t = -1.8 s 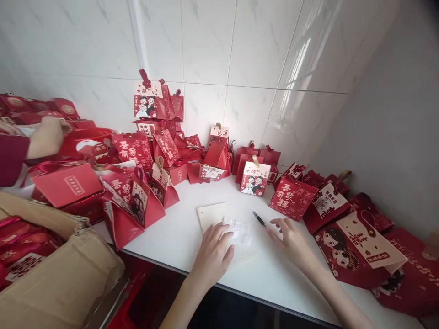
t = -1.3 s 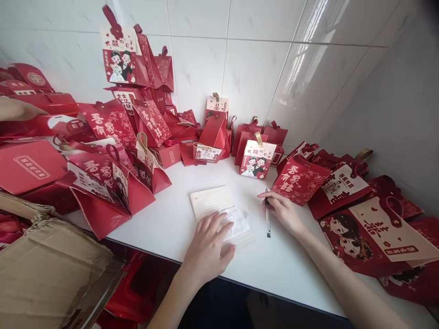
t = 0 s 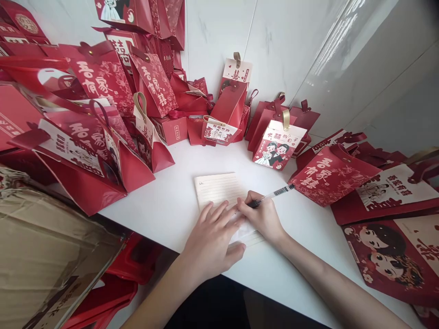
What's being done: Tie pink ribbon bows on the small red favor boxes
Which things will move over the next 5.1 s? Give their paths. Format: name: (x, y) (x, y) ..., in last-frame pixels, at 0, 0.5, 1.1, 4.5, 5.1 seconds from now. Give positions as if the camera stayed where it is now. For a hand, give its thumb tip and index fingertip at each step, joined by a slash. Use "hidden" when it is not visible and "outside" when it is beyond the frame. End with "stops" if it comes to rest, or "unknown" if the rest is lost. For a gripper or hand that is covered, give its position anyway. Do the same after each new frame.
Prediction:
black and clear pen: (270, 196) (268, 196) (274, 193) (272, 211) (272, 211)

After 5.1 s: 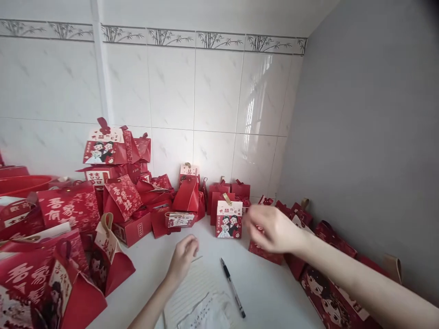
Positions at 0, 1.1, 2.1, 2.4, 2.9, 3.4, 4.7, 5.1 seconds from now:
small red favor box with pink bow: hidden (238, 177) (205, 260) stops
left hand: (198, 241)/(194, 253) (192, 248)/(189, 257) (199, 256)/(198, 234) (203, 260)/(197, 233) (204, 262)/(195, 231) (207, 260)/(195, 240) stops
right hand: (249, 225)/(249, 235) (235, 183)/(243, 167) (217, 283)/(210, 248) (217, 265)/(213, 245) (212, 265)/(207, 256) (197, 300)/(193, 302) (196, 295)/(188, 299) (193, 302)/(185, 306)

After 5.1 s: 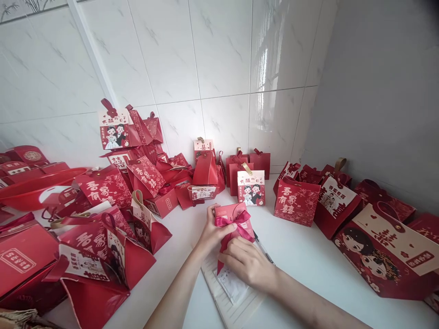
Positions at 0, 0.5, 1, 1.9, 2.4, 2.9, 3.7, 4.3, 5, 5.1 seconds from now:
small red favor box with pink bow: (233, 223) (234, 224) (234, 223) (233, 222) (234, 223) (235, 223) (246, 230) (246, 226) stops
left hand: (235, 223)/(220, 209) (235, 223)/(220, 209) (235, 222)/(223, 210) (233, 220)/(221, 213) (235, 221)/(222, 212) (235, 220)/(222, 211) (243, 228)/(228, 206) (233, 219)/(231, 227) stops
right hand: (226, 256)/(220, 259) (257, 231)/(266, 245) (249, 241)/(260, 254) (247, 243)/(255, 251) (252, 245)/(256, 250) (259, 247)/(256, 251) (254, 222)/(258, 232) (257, 217)/(262, 229) stops

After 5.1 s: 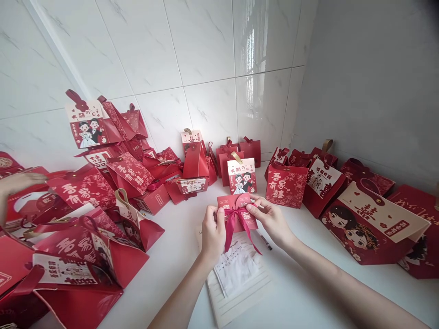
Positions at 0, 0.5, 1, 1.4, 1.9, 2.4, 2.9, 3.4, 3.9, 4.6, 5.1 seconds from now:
left hand: (221, 208)/(220, 219) (221, 208)/(220, 219) (234, 214)/(219, 208) (233, 214)/(215, 194) (232, 218)/(216, 193) (226, 223)/(216, 191) (225, 229)/(216, 192) (224, 231)/(217, 192) (223, 229)/(217, 192) (221, 212)/(217, 192) (225, 225)/(217, 193)
right hand: (247, 204)/(254, 214) (250, 204)/(256, 214) (248, 205)/(252, 209) (242, 216)/(247, 199) (247, 211)/(245, 197) (251, 214)/(244, 195) (253, 221)/(245, 195) (255, 222)/(244, 194) (255, 222)/(244, 194) (254, 214)/(246, 194) (251, 221)/(247, 193)

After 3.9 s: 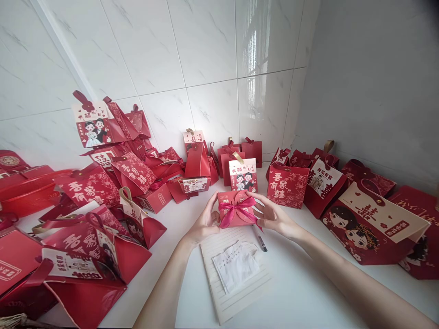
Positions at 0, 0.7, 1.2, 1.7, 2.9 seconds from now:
small red favor box with pink bow: (236, 208) (236, 209) (236, 209) (237, 210) (216, 238)
left hand: (224, 228)/(219, 192) (223, 211)/(219, 191) (226, 223)/(218, 193) (226, 216)/(218, 192) (244, 277)/(252, 293)
right hand: (256, 221)/(246, 194) (255, 213)/(248, 193) (252, 220)/(248, 193) (250, 228)/(247, 190) (236, 267)/(247, 203)

